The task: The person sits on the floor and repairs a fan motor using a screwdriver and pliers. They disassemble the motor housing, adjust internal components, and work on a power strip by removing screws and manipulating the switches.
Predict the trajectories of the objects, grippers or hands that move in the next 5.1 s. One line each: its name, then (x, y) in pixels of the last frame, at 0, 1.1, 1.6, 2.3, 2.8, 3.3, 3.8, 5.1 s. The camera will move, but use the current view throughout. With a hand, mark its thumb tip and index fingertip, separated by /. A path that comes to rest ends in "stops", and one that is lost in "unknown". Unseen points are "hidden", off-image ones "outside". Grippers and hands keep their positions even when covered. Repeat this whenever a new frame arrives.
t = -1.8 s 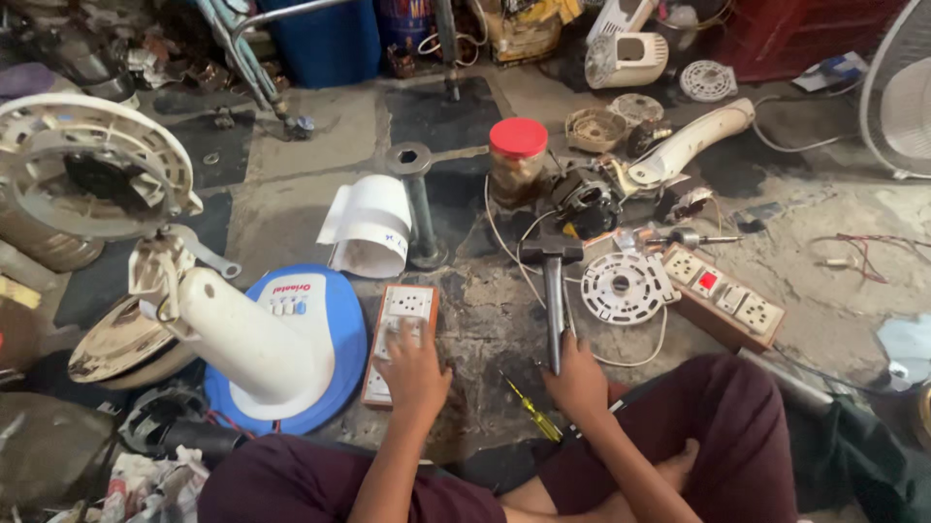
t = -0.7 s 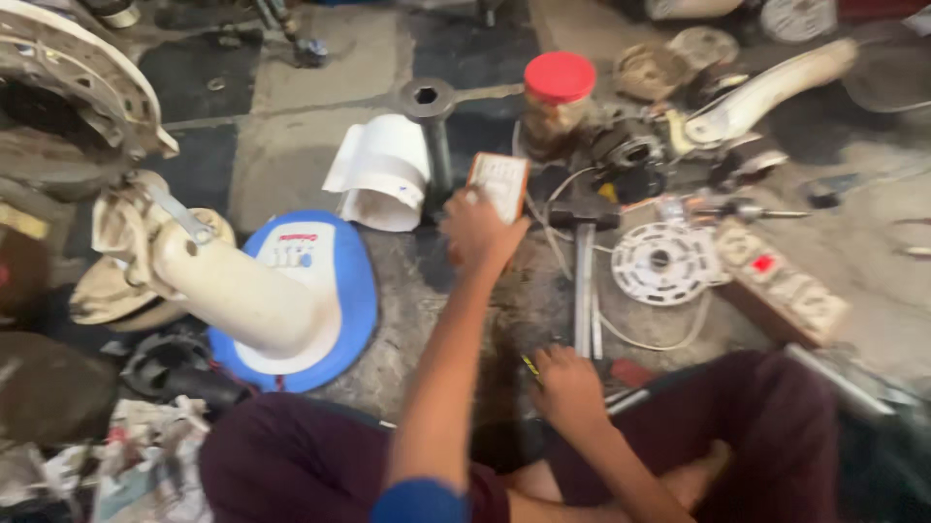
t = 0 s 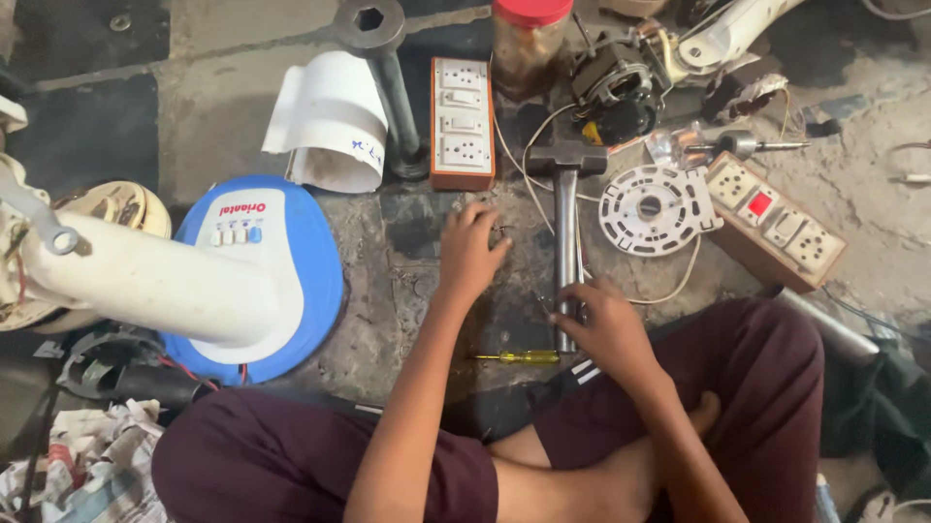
left hand: (506, 242)/(497, 216) (498, 244)/(496, 238) (489, 244)/(488, 232) (468, 239)/(462, 222) (474, 242)/(474, 234) (375, 237)/(372, 233) (377, 242)/(375, 225) (438, 183)/(434, 180)
right hand: (554, 321)/(562, 299) (517, 261)/(515, 244) (510, 247)/(516, 241) (512, 252)/(514, 252) (493, 251)/(488, 234) (415, 237)/(416, 231) (445, 262)/(439, 243) (583, 105)/(619, 20)

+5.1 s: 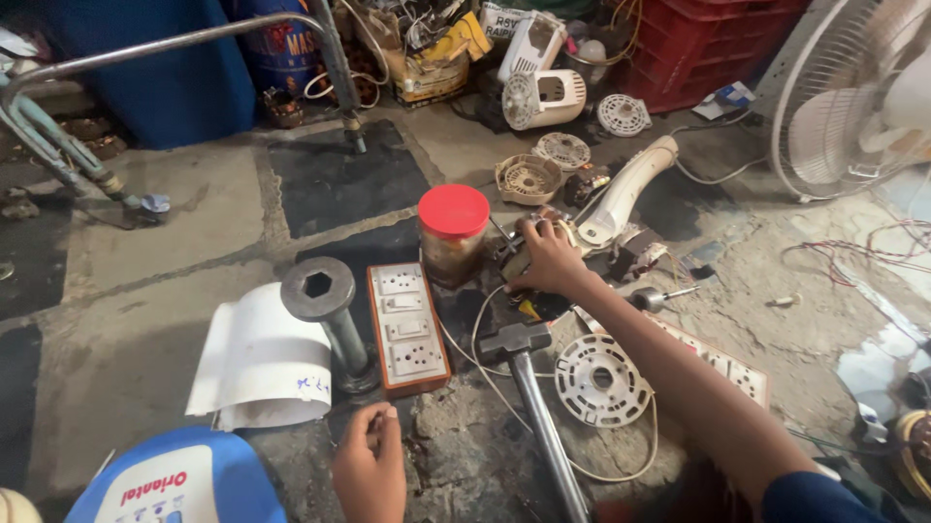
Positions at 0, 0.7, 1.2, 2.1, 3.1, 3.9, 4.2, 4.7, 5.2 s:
fan motor with white arm: (560, 250) (561, 251) (576, 244) outside outside outside outside outside outside
left hand: (390, 412)/(384, 407) (399, 409)/(392, 406) (392, 415)/(386, 416) (560, 502)/(555, 468) outside outside outside outside outside
right hand: (509, 293)/(521, 221) (497, 267)/(525, 226) (511, 258)/(531, 226) outside/(863, 483) outside outside outside outside outside

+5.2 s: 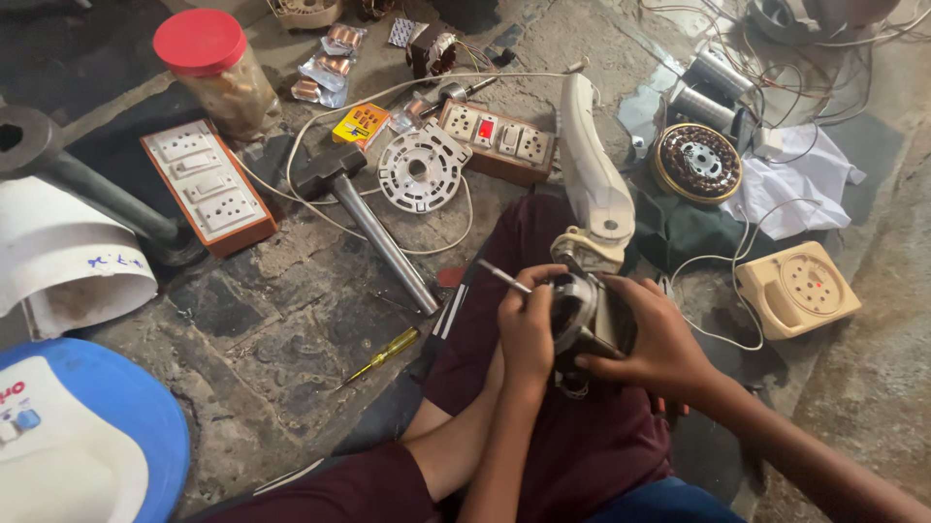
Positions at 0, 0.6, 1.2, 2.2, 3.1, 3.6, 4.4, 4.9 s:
fan motor with white arm: (591, 295) (637, 307) (672, 319) (650, 299) (623, 289) (625, 299) (640, 323) (644, 325)
left hand: (546, 285)/(565, 269) (680, 309)/(643, 257) (696, 351)/(674, 277) (652, 385)/(646, 282) (634, 357)/(650, 306) (626, 342)/(629, 311) (632, 398)/(649, 316) (634, 395)/(648, 316)
right hand: (586, 363)/(602, 274) (641, 363)/(647, 296) (676, 365)/(671, 299) (634, 347)/(635, 294) (406, 286)/(397, 281) (395, 308)/(391, 303) (702, 324)/(715, 314) (695, 334)/(710, 328)

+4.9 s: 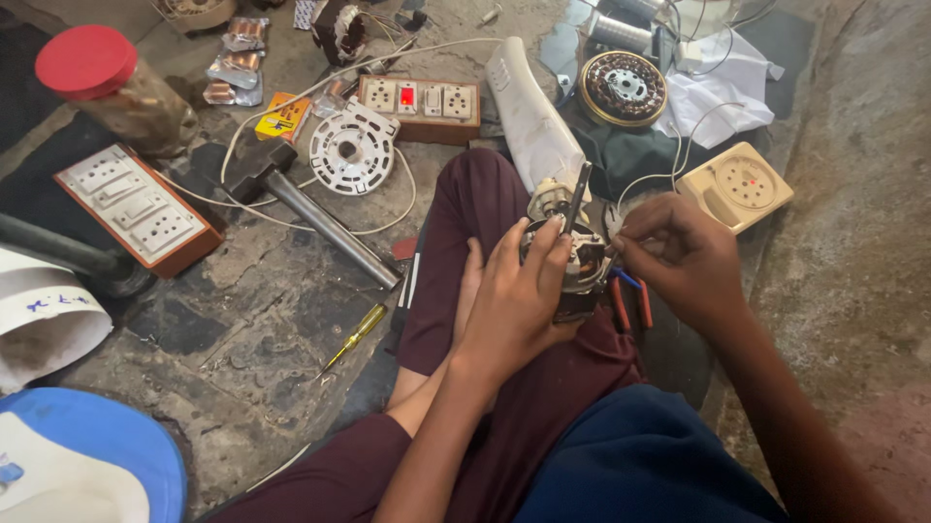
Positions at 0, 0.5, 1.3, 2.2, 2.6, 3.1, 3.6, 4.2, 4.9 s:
small metal screw: (612, 247) (598, 273) hidden hidden hidden hidden hidden hidden hidden
right hand: (616, 244)/(629, 235) (609, 273)/(610, 260) (597, 273)/(609, 268) (603, 261)/(612, 253) (601, 265)/(609, 249) (599, 265)/(611, 256) (601, 263)/(610, 255) (607, 271)/(605, 258) (610, 278)/(612, 258)

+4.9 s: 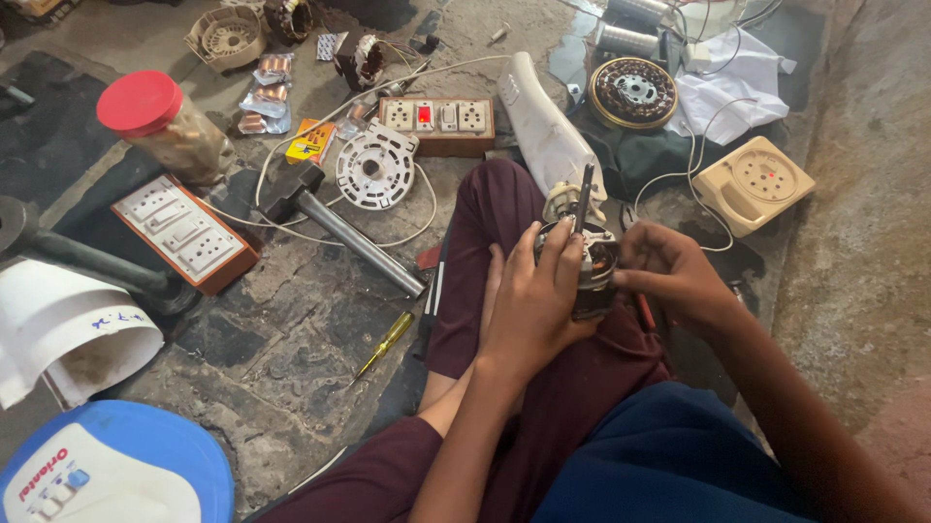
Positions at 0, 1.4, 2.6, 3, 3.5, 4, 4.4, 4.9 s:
yellow screwdriver: (384, 346) (384, 346) (678, 217) (670, 215) (667, 209) (646, 215) (655, 208) (647, 207)
fan motor with white arm: (585, 244) (561, 226) (583, 243) (581, 244) (582, 239) stops
left hand: (593, 316)/(578, 239) (604, 318)/(584, 240) (595, 318)/(625, 258) stops
right hand: (622, 279)/(624, 261) (332, 345)/(334, 316) (697, 191)/(699, 160) (688, 184)/(694, 153) (676, 180)/(686, 149) (636, 201)/(642, 167) (650, 224)/(622, 190) (647, 219)/(614, 198)

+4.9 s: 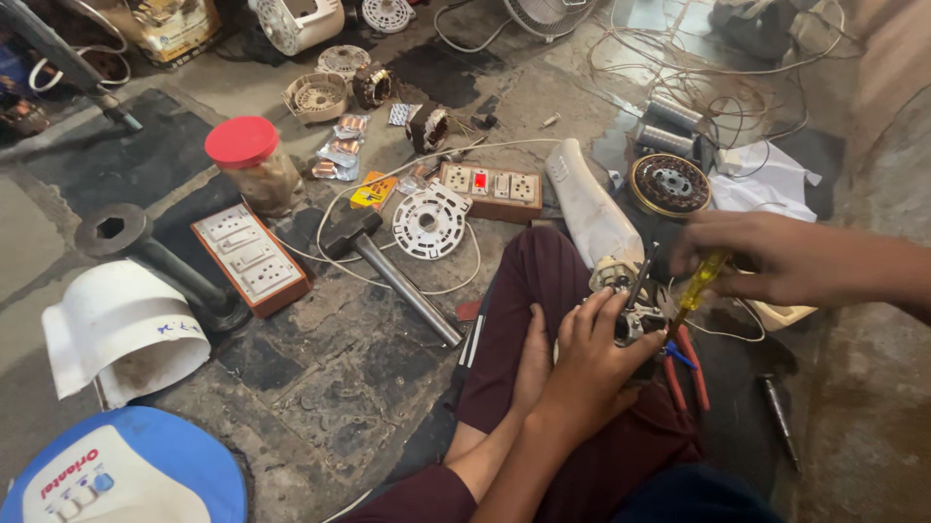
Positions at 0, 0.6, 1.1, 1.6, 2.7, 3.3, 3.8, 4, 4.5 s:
yellow screwdriver: (692, 292) (688, 299) (684, 298) (687, 307) (696, 320) (711, 320) (707, 330) (700, 331) (699, 327)
left hand: (635, 392)/(662, 337) (636, 396)/(664, 341) (634, 391)/(658, 336) (635, 390)/(657, 336) (647, 355)/(665, 332) (660, 355)/(674, 334) (646, 364)/(665, 337) (644, 365)/(663, 336) (637, 371)/(671, 315)
right hand: (693, 303)/(660, 279) (693, 313)/(673, 276) (694, 315)/(662, 287) (695, 294)/(683, 267) (740, 306)/(750, 297) (741, 348)/(725, 313) (755, 331)/(720, 309) (734, 339)/(739, 316) (753, 326)/(698, 304)

